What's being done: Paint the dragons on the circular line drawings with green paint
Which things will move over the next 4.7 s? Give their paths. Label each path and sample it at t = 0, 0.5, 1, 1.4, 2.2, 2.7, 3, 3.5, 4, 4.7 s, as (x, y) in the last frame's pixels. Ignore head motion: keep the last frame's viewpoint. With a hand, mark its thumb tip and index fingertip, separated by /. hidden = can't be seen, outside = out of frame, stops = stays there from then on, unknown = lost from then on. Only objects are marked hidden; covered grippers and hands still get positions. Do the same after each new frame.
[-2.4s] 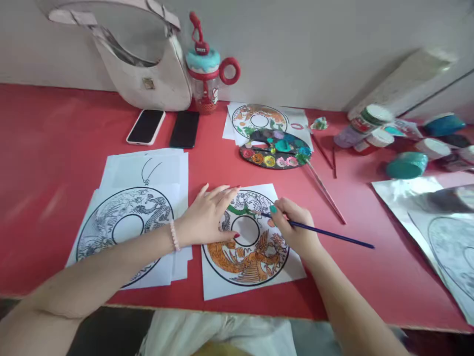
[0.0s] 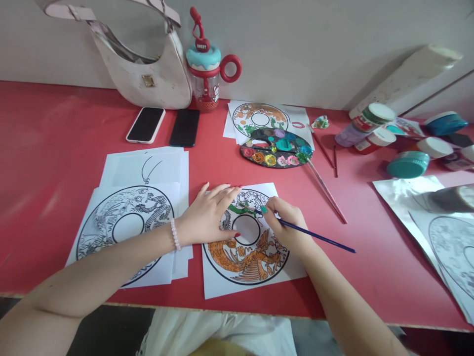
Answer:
blue paintbrush: (299, 228) (300, 228) (304, 227) (302, 227) (307, 226) (311, 231) (310, 230) (309, 228) (308, 228) (312, 229)
partly painted dragon and phoenix drawing sheet: (248, 237) (248, 237) (248, 237) (248, 237) (249, 237) (247, 246) stops

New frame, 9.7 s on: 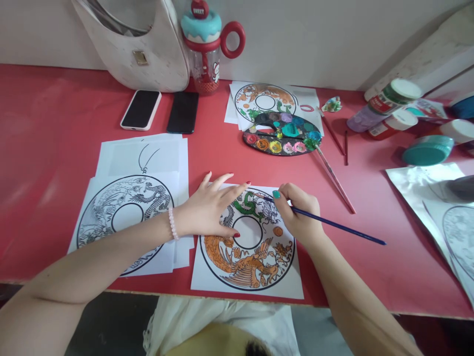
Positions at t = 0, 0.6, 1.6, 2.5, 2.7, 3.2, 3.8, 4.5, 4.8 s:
blue paintbrush: (318, 219) (316, 219) (319, 218) (329, 220) (330, 220) (334, 218) stops
right hand: (277, 194)/(288, 209) (275, 194)/(285, 209) (277, 193)/(289, 209) (281, 191)/(294, 209) (282, 192)/(296, 212) stops

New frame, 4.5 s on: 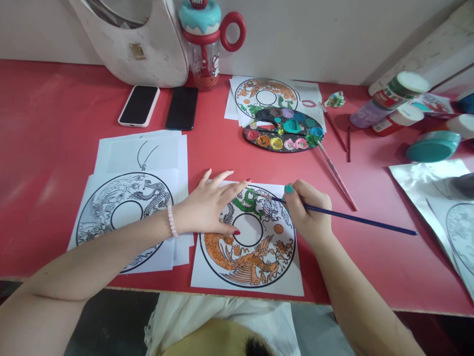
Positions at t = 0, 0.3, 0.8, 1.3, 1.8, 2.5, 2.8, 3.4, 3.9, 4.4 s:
blue paintbrush: (335, 214) (337, 214) (336, 212) (337, 212) (339, 213) (340, 216) (337, 213) (339, 214) (341, 214) (348, 214)

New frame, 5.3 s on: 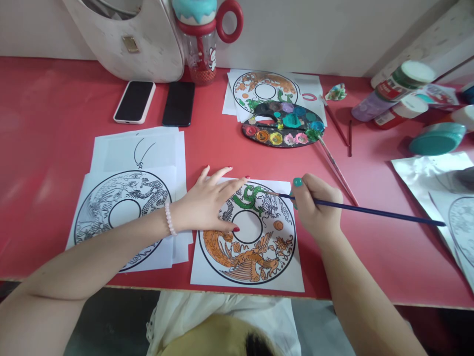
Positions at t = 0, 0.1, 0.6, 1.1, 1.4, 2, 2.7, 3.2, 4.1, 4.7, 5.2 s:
blue paintbrush: (353, 208) (348, 208) (355, 204) (351, 208) (350, 206) (353, 205) (357, 206) (364, 204) (366, 201) (367, 203) (360, 205)

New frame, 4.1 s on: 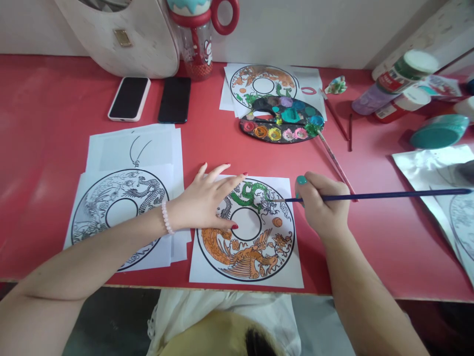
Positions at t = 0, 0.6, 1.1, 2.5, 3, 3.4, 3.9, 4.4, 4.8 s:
blue paintbrush: (366, 196) (367, 198) (360, 200) (355, 204) (365, 201) stops
right hand: (298, 182)/(314, 203) (299, 180)/(314, 202) (295, 180)/(307, 202) (291, 182)/(302, 204) (297, 182)/(310, 205) (297, 183)/(314, 204) (297, 182)/(312, 205) stops

